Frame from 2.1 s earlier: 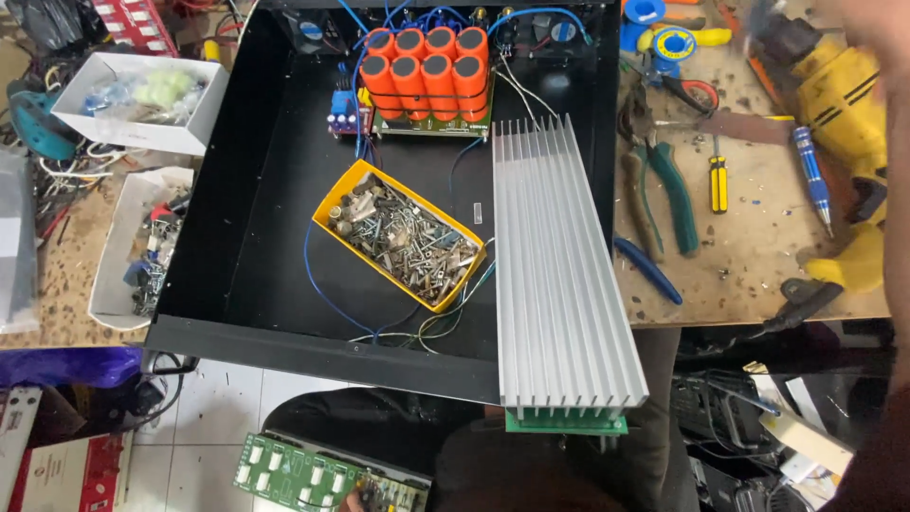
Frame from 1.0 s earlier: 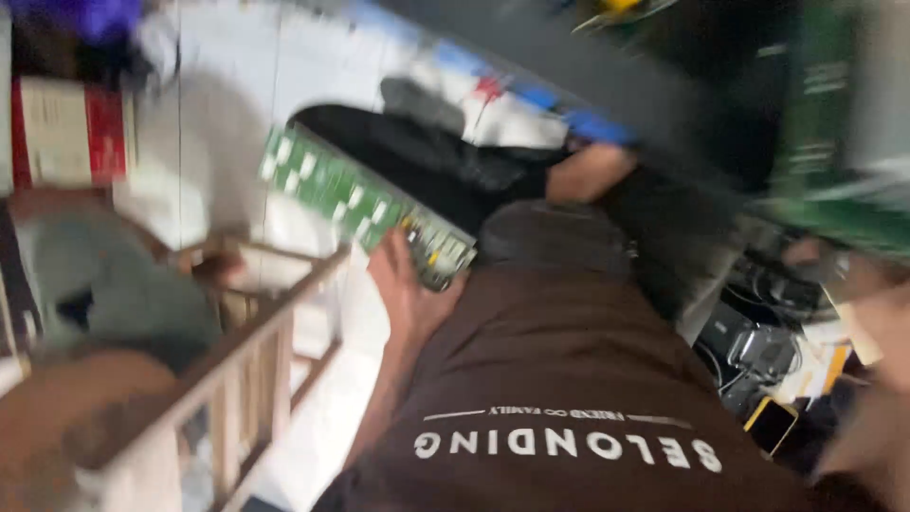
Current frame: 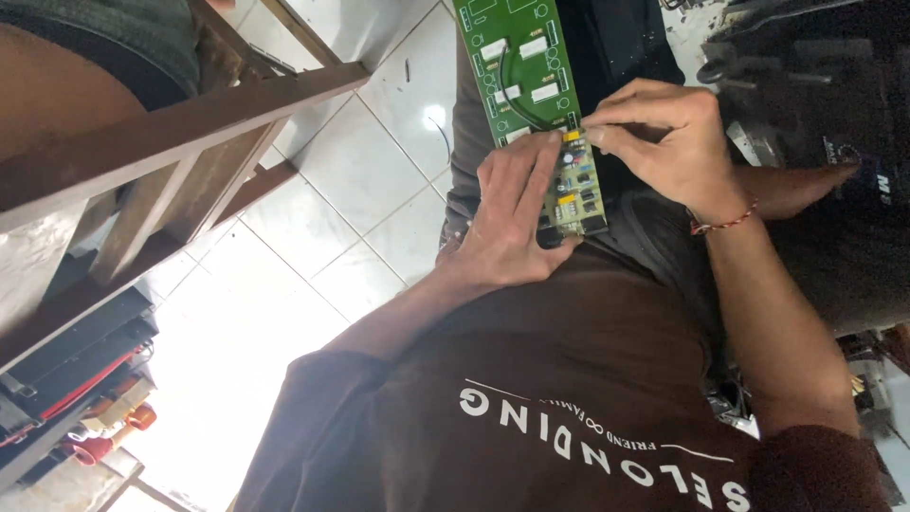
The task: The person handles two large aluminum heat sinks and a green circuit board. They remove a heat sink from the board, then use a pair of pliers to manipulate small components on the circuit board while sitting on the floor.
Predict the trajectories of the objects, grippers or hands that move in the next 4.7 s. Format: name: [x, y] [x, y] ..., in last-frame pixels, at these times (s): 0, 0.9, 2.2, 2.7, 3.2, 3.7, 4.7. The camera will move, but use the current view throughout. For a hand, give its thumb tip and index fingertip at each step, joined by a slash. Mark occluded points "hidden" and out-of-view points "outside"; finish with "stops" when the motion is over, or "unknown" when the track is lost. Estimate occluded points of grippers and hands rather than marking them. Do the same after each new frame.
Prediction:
left hand: [585, 222]/[556, 143] [579, 228]/[554, 141] [582, 224]/[554, 144] [581, 226]/[553, 144] [580, 226]/[554, 143] [572, 238]/[555, 138] [574, 241]/[555, 139]
right hand: [586, 127]/[583, 122] [585, 125]/[584, 127] [582, 128]/[578, 131] [588, 126]/[580, 124] [601, 128]/[583, 119] [590, 129]/[574, 132] [604, 131]/[582, 133]

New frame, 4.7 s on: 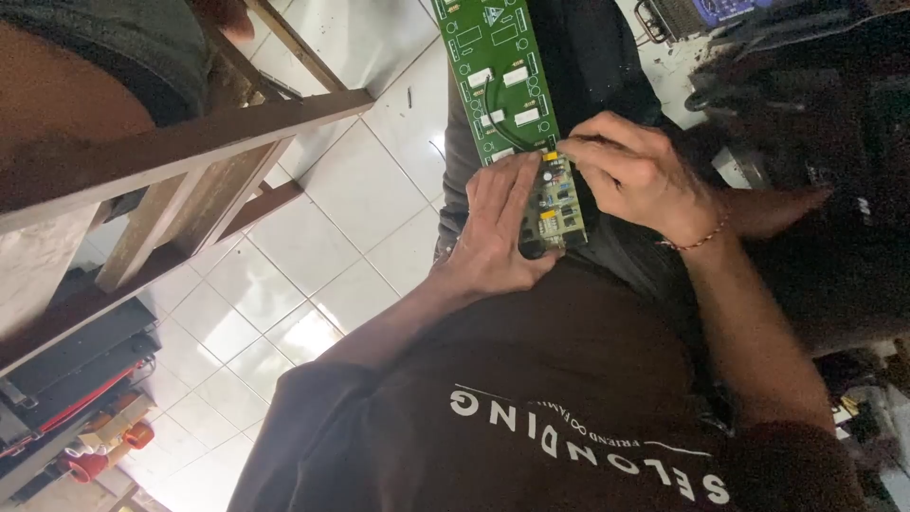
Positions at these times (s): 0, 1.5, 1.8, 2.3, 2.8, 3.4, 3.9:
green circuit board with heat sink: [509, 119] [508, 113] [510, 113] [509, 111] [509, 109] [508, 109] [508, 95]
right hand: [582, 149]/[561, 150] [589, 180]/[567, 158] [584, 181]/[564, 153] [587, 183]/[566, 156] [587, 182]/[573, 152] [582, 182]/[566, 154] [588, 187]/[571, 155]

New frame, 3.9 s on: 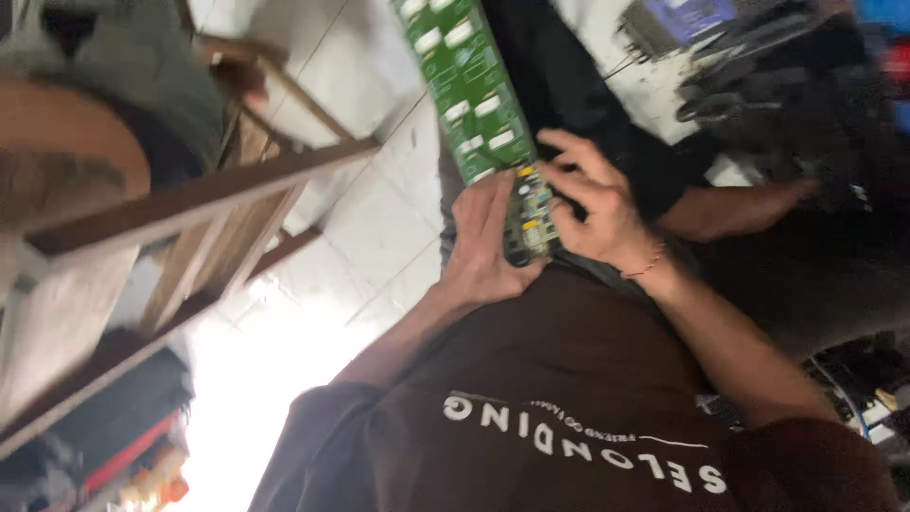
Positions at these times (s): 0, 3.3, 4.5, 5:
green circuit board with heat sink: [476, 119] [498, 104] [485, 151] [483, 153]
left hand: [545, 258]/[512, 170] [536, 252]/[506, 161] [530, 255]/[490, 171] [529, 248]/[489, 175]

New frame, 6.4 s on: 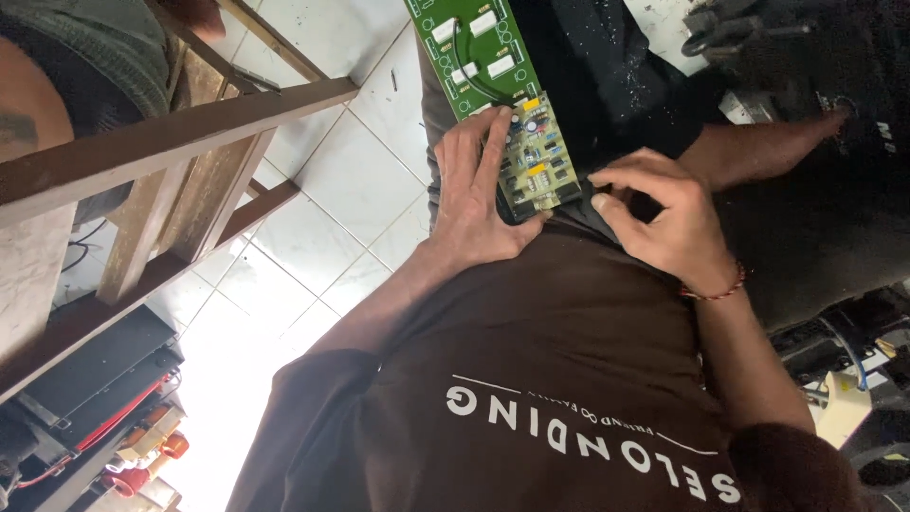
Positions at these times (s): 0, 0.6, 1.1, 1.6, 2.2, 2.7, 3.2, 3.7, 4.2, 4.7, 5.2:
right hand: [603, 195]/[593, 179] [629, 106]/[619, 101] [644, 108]/[635, 114] [583, 184]/[581, 185] [585, 190]/[583, 188] [583, 193]/[581, 191] [583, 193]/[586, 184] [585, 198]/[584, 191] [588, 187]/[584, 197] [594, 195]/[590, 193] [595, 217]/[579, 210]

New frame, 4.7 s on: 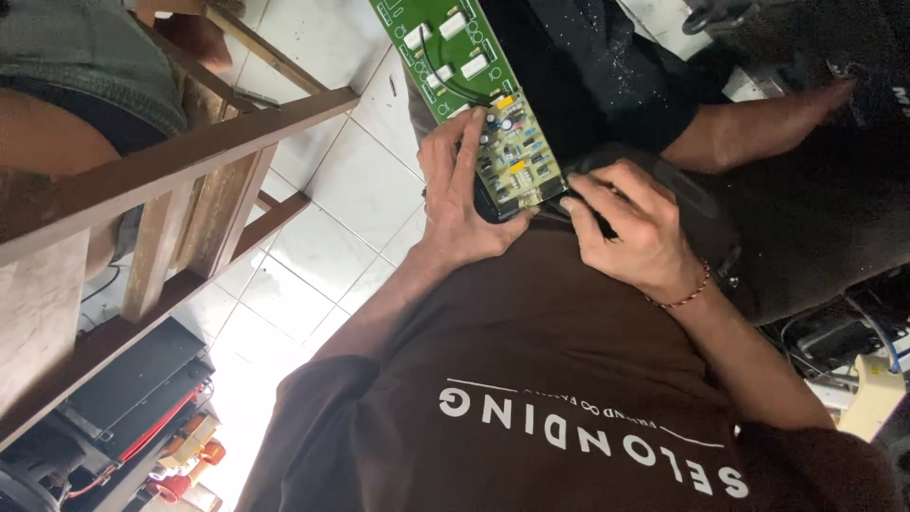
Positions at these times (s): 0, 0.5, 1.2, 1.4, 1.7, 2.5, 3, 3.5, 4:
right hand: [573, 192]/[569, 190] [577, 214]/[560, 208] [564, 192]/[573, 190] [574, 201]/[571, 193] [591, 212]/[568, 208] [588, 218]/[565, 215] [578, 199]/[566, 195] [565, 192]/[577, 188] [566, 192]/[575, 191]

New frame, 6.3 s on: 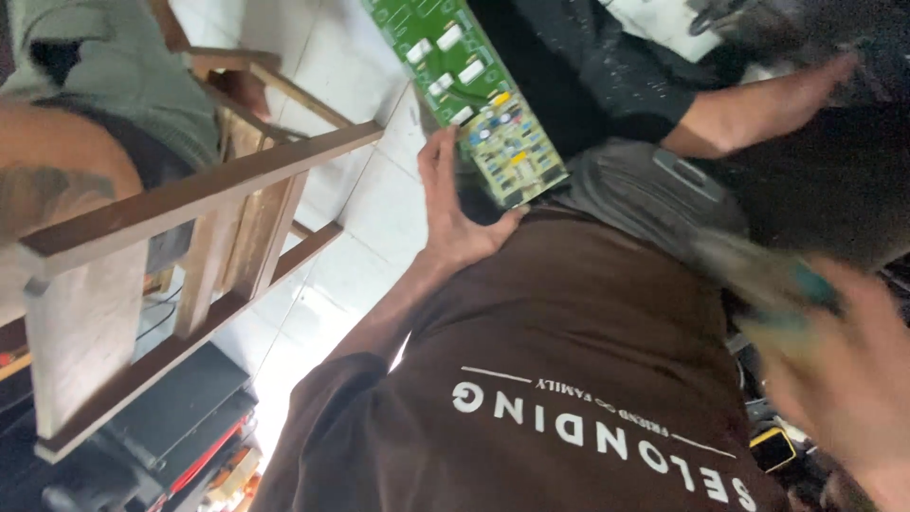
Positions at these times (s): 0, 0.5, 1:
pliers with teal and yellow handles: [782, 284] [668, 181] [661, 174]
left hand: [528, 204]/[456, 128] [519, 208]/[440, 142] [519, 210]/[437, 144]
right hand: [743, 300]/[779, 274] [705, 170]/[703, 176] [695, 157]/[694, 165]

